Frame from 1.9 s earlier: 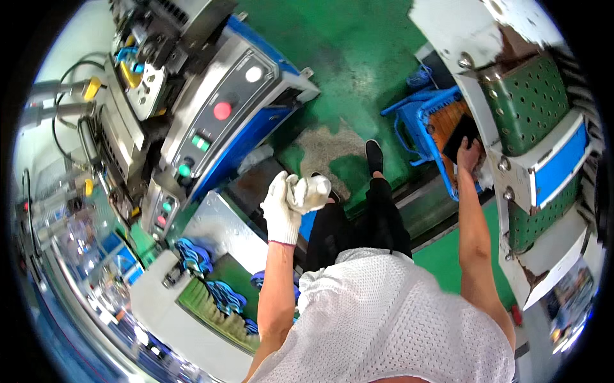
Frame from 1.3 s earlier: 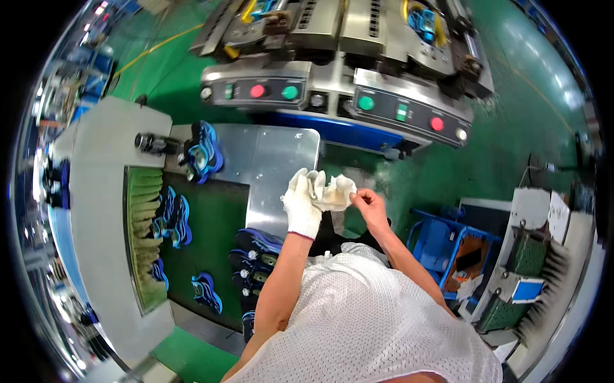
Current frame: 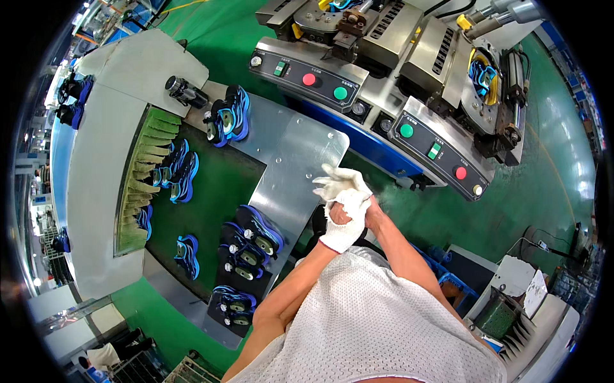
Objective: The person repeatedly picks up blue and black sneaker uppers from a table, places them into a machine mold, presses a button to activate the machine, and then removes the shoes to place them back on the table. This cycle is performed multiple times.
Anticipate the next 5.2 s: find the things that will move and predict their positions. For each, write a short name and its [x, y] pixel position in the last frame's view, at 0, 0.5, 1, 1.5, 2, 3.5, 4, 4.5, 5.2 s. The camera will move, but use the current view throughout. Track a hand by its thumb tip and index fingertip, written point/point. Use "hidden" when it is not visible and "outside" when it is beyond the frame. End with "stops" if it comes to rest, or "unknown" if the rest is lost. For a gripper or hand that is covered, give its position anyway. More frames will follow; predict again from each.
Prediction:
black and blue sneaker: [187, 256] [187, 256] [187, 256] [187, 256] [192, 236] [496, 79] [493, 87] [502, 74] [502, 74]
black and blue sneaker: [482, 77] [482, 77] [482, 77] [482, 77] [482, 77] [419, 101] [291, 165] [299, 163] [312, 149]
black and blue sneaker: [184, 177] [184, 177] [184, 177] [184, 177] [184, 177] [184, 177] [184, 177] [184, 177] [198, 166]
left hand: [366, 205]/[364, 198] [381, 220]/[381, 213] [364, 218]/[364, 214] [224, 218]/[213, 214] [182, 241]/[180, 243] [402, 119]/[390, 98] [306, 179]/[282, 179] [299, 183]/[278, 170] [199, 176]/[191, 170]
right hand: [352, 175]/[337, 167] [360, 174]/[354, 161] [348, 159]/[332, 160] [288, 169]/[296, 145] [282, 201]/[291, 188] [496, 79]/[494, 83] [484, 77]/[493, 85] [413, 143]/[423, 111] [309, 169]/[324, 164]

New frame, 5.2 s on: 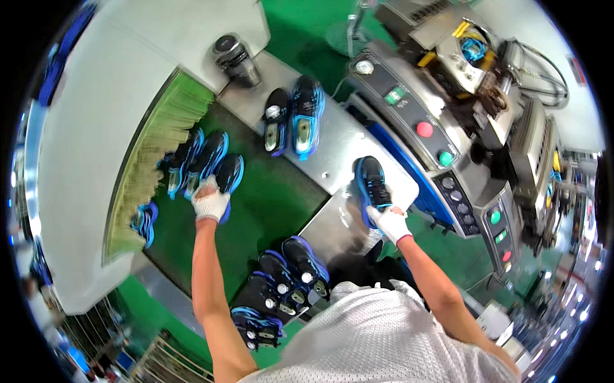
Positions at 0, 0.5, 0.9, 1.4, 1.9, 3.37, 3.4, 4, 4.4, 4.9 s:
black and blue sneaker: [373, 189] [377, 192] [381, 195] [381, 195] [381, 195] [394, 259] [399, 267] outside outside outside
black and blue sneaker: [473, 48] [473, 48] [475, 48] [479, 50] [333, 212] [386, 244] [398, 258] [475, 374] [489, 367] [489, 367]
black and blue sneaker: [226, 179] [429, 206] [528, 192] [518, 113] [447, 60] outside stops
left hand: [226, 193]/[215, 181] [438, 203]/[449, 164] [467, 62]/[459, 34] [469, 59]/[453, 29] [334, 233]/[310, 224] [365, 267]/[341, 247] [373, 276]/[350, 253] [462, 364]/[476, 353] [455, 354]/[458, 347] [179, 243]/[173, 242]
right hand: [370, 213]/[381, 207] [444, 207]/[424, 192] [538, 216]/[526, 187] [524, 125]/[517, 120] [448, 46]/[451, 50] [390, 276]/[390, 274] [391, 282]/[395, 284] outside [463, 379]/[467, 382] [405, 290]/[410, 282]

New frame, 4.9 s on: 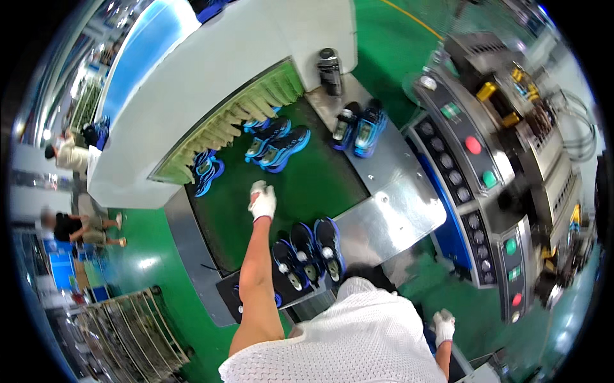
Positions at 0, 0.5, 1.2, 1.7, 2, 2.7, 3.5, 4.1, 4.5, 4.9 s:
black and blue sneaker: [570, 220] [570, 220] [570, 220] [570, 220] [570, 220] [570, 220] [558, 213] [434, 225] [386, 198] [392, 202]
black and blue sneaker: [206, 176] [212, 169] [463, 212] [533, 312] [537, 314] [540, 301] [529, 316] [552, 208] [556, 213] [567, 218]
left hand: [271, 185]/[264, 183] [202, 177]/[197, 178] [456, 216]/[464, 203] [541, 242]/[552, 221] [547, 238]/[555, 222] [565, 227]/[569, 210] [558, 212]/[559, 209] [411, 243]/[404, 213] [388, 222]/[368, 205] [338, 167]/[327, 153]
right hand: [438, 314]/[443, 311] [458, 285]/[466, 282] [434, 233]/[446, 215] [517, 325]/[515, 316] [520, 326]/[519, 315] [521, 309]/[519, 294] [510, 324]/[509, 318] [549, 204]/[549, 211] [552, 205]/[555, 207] [478, 236]/[502, 216]

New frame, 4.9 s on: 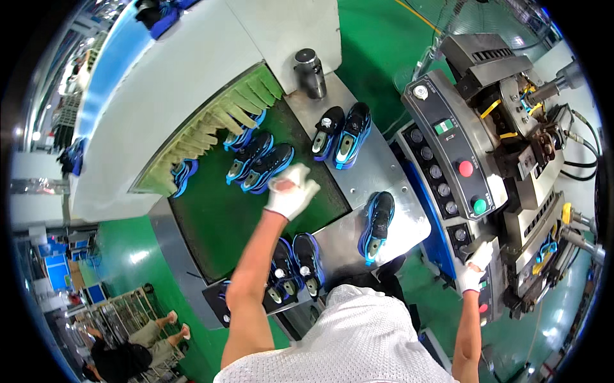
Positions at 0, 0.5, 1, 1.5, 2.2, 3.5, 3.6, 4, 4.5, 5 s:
black and blue sneaker: [376, 226] [376, 226] [376, 226] [376, 226] [376, 226] [376, 226] [376, 226] [371, 213] [427, 339] outside
black and blue sneaker: [529, 99] [529, 99] [529, 99] [529, 99] [525, 103] [338, 218] [343, 219] [322, 211] [433, 312] outside
black and blue sneaker: [268, 168] [289, 193] [473, 228] [523, 243] [525, 229] [500, 103] [500, 103] [500, 103] hidden hidden
left hand: [318, 187]/[307, 169] [287, 203]/[276, 182] [430, 199]/[441, 164] [499, 112]/[496, 89] [513, 101]/[504, 74] [352, 242]/[331, 231] [354, 240]/[336, 229] [326, 231]/[301, 218] [403, 310]/[419, 284] outside
right hand: [458, 258]/[486, 241] [418, 263]/[422, 254] [478, 256]/[460, 232] [514, 274]/[513, 252] [517, 253]/[516, 247] [449, 183]/[474, 157] [439, 208]/[454, 177] [358, 230]/[369, 234] [413, 334]/[401, 330] outside

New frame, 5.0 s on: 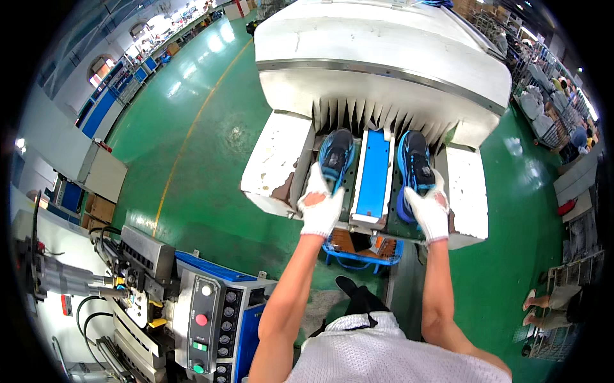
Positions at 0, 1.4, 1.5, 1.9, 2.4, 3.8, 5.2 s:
black and blue sneaker: [415, 172] hidden hidden hidden outside hidden hidden
black and blue sneaker: [335, 161] hidden hidden hidden [365, 127] [365, 127] hidden
black and blue sneaker: [124, 286] [124, 286] [124, 286] [124, 286] [124, 286] [153, 306] outside
black and blue sneaker: hidden outside outside outside outside [198, 336] [131, 310]
left hand: [340, 188]/[315, 164] outside outside outside outside [155, 305]/[152, 306] outside
right hand: [408, 190]/[436, 171] [269, 351]/[264, 342] [265, 368]/[257, 359] outside outside [223, 351]/[227, 335] [198, 373]/[173, 364]

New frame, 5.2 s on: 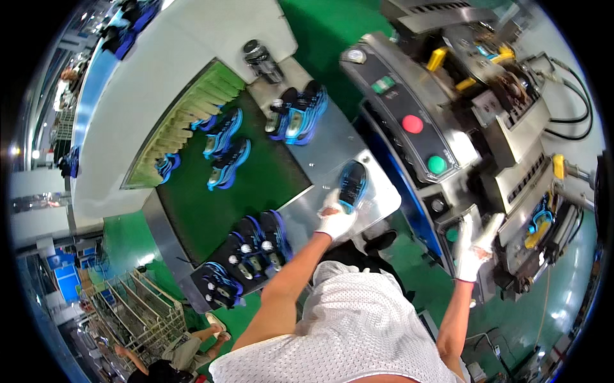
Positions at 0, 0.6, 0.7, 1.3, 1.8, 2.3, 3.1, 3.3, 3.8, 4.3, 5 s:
black and blue sneaker: hidden hidden hidden [501, 67] [501, 67] [501, 67] [442, 52] [338, 134] [313, 197] [312, 188] [316, 182]
black and blue sneaker: [229, 164] [238, 159] [238, 166] [424, 195] [496, 219] [498, 212] [487, 87] [461, 70] [453, 80] [449, 54] [449, 54]
left hand: [357, 211]/[340, 190] [240, 170]/[232, 162] [238, 172]/[230, 162] [368, 151]/[375, 114] [433, 115]/[442, 91] [466, 79]/[457, 50] [408, 74]/[393, 40] [330, 157]/[316, 129] [314, 221]/[290, 201] [324, 206]/[307, 194] [318, 208]/[306, 189]
right hand: [470, 222]/[500, 213] [399, 249]/[417, 238] [382, 236]/[397, 226] [426, 233]/[421, 219] [497, 243]/[489, 227] [483, 247]/[484, 225] [495, 93]/[494, 89] [477, 65]/[479, 66] [460, 68]/[464, 72] [426, 122]/[449, 94] [338, 193]/[358, 195]

